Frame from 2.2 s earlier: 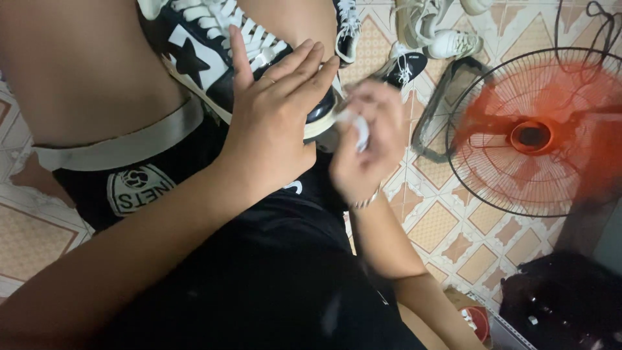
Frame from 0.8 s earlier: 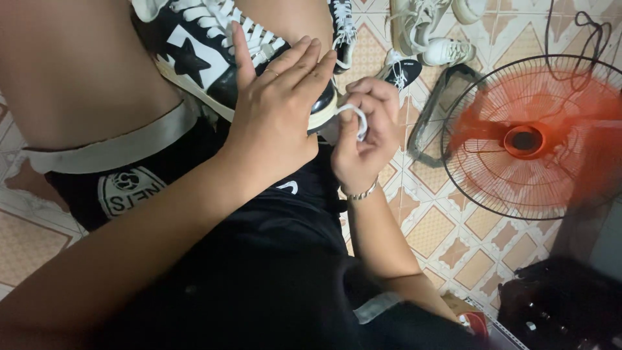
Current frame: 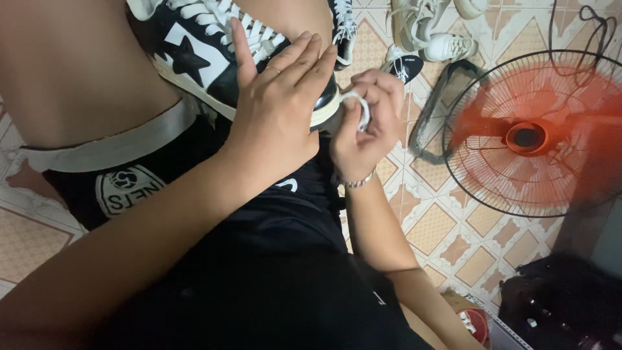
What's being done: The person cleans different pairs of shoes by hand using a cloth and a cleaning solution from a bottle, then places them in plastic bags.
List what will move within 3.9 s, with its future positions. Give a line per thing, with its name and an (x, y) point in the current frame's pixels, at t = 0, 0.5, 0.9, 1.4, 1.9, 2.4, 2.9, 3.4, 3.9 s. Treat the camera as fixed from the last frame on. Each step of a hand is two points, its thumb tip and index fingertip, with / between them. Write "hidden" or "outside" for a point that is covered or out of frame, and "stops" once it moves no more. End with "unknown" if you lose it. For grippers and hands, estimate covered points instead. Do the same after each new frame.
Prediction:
black and white star sneaker: (221, 56) (220, 53) (225, 55) (247, 48) (245, 65) (264, 138) (282, 117) stops
white cloth: (356, 109) (340, 126) (356, 110) (389, 96) (446, 91) outside outside outside outside
left hand: (318, 114)/(326, 51) (317, 111)/(327, 47) (316, 112)/(328, 48) (308, 116)/(332, 74) (294, 123)/(352, 62) (360, 211)/(351, 147) (229, 24)/(229, 3) outside outside
right hand: (353, 94)/(350, 92) (336, 115)/(339, 112) (352, 94)/(351, 90) (419, 72)/(407, 69) (492, 61)/(470, 41) outside outside outside outside

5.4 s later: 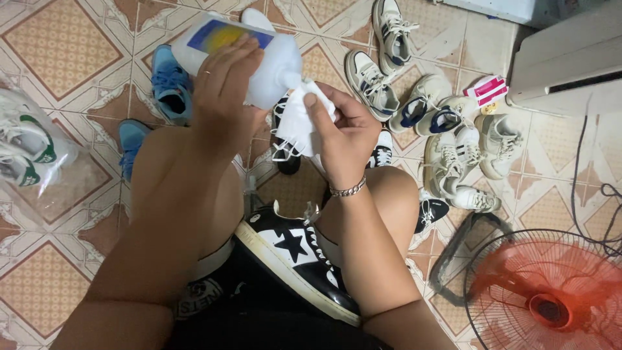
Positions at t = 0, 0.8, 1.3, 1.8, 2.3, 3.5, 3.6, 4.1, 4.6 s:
black and white star sneaker: (296, 255) (296, 255) (296, 255) (296, 255) (296, 255) (296, 255) (296, 255) (296, 255) (294, 269)
white cloth: (299, 119) (297, 123) (297, 124) (297, 122) (432, 100) (426, 77) (426, 80) (425, 95) (443, 250)
plastic bottle with blue and yellow label: (236, 56) (213, 39) (214, 44) (214, 43) (252, 89) hidden hidden (247, 150) (247, 150)
left hand: (272, 92)/(259, 53) (261, 82)/(264, 56) (260, 83)/(263, 59) (261, 84)/(264, 59) (272, 104)/(254, 86) (285, 125)/(251, 106) (284, 126)/(247, 106) (302, 205)/(301, 190) (260, 316)/(282, 256)
right hand: (311, 100)/(320, 86) (305, 105)/(312, 90) (303, 107)/(312, 90) (303, 105)/(313, 88) (454, 105)/(470, 93) (447, 75)/(447, 64) (446, 77)/(446, 65) (459, 92)/(453, 83) (465, 250)/(468, 251)

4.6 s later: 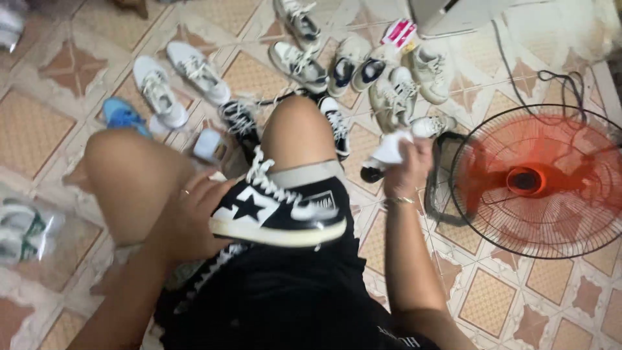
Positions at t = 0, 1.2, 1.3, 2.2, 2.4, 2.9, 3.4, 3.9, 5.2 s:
black and white star sneaker: (267, 209) (235, 185) (235, 185) (243, 198) (241, 199) (242, 200) (243, 202) (245, 203) (230, 200)
white cloth: (391, 149) (296, 168) (290, 175) (294, 188) (293, 191) (299, 187) (303, 188) (304, 182) (299, 187)
left hand: (238, 242)/(235, 178) (232, 217)/(177, 173) (229, 216)/(177, 173) (227, 227)/(199, 191) (223, 228)/(200, 191) (229, 226)/(204, 192) (235, 220)/(206, 191) (230, 222)/(212, 193) (223, 222)/(188, 189)
right hand: (407, 141)/(410, 141) (295, 170)/(289, 162) (291, 178)/(284, 169) (300, 185)/(290, 178) (302, 192)/(289, 182) (300, 186)/(290, 180) (299, 185)/(296, 178) (300, 183)/(294, 174) (305, 186)/(297, 176)

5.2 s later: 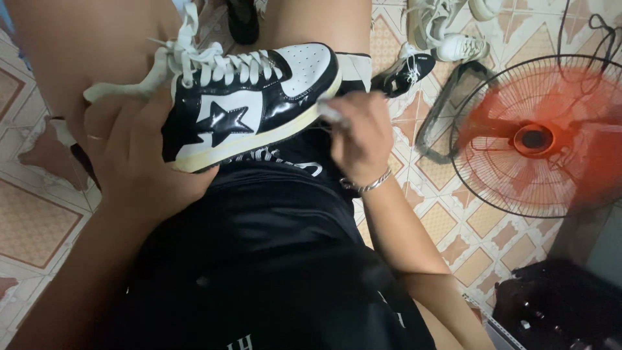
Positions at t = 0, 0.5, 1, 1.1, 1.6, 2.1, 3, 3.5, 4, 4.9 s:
black and white star sneaker: (224, 109) (226, 161) (235, 161) (239, 149) (245, 153) (260, 136) (254, 129) (233, 129) (226, 125) (231, 120)
white cloth: (331, 114) (370, 99) (364, 130) (372, 137) (381, 149) (379, 164) (387, 149) (343, 123) (329, 126) (292, 138)
left hand: (220, 144)/(171, 92) (225, 150)/(201, 125) (232, 150)/(208, 124) (229, 151)/(205, 125) (230, 184)/(216, 147) (244, 161)/(224, 162) (232, 137)/(190, 127) (212, 118)/(171, 92) (213, 110)/(174, 95) (214, 107)/(174, 91)
right hand: (338, 112)/(335, 98) (381, 83)/(378, 75) (379, 120)/(367, 107) (383, 129)/(374, 113) (385, 145)/(378, 132) (373, 163)/(374, 157) (390, 145)/(390, 140) (339, 112)/(341, 105) (325, 122)/(324, 116) (297, 132)/(295, 130)

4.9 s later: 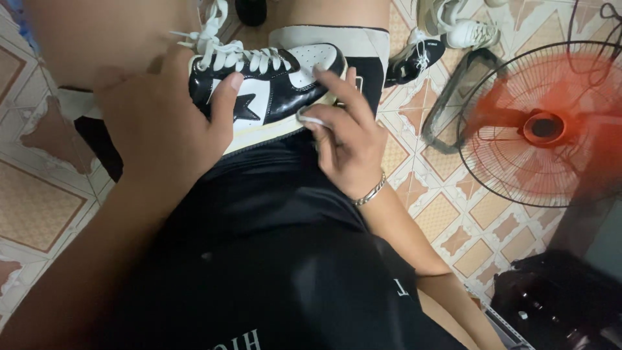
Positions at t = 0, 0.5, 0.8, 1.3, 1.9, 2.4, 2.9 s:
black and white star sneaker: (248, 97) (249, 102) (248, 101) (249, 94) (237, 104) (239, 160) (241, 173)
white cloth: (311, 119) (332, 108) (329, 110) (320, 116) (353, 98) (293, 198) (295, 227)
left hand: (231, 82)/(189, 63) (235, 86)/(191, 65) (233, 83)/(190, 58) (234, 80)/(191, 52) (215, 156)/(157, 92) (250, 197)/(186, 169) (263, 209)/(210, 209)
right hand: (316, 113)/(315, 110) (331, 107)/(329, 103) (333, 106)/(328, 104) (317, 114)/(314, 109) (342, 94)/(345, 82) (278, 193)/(278, 186) (293, 214)/(288, 207)

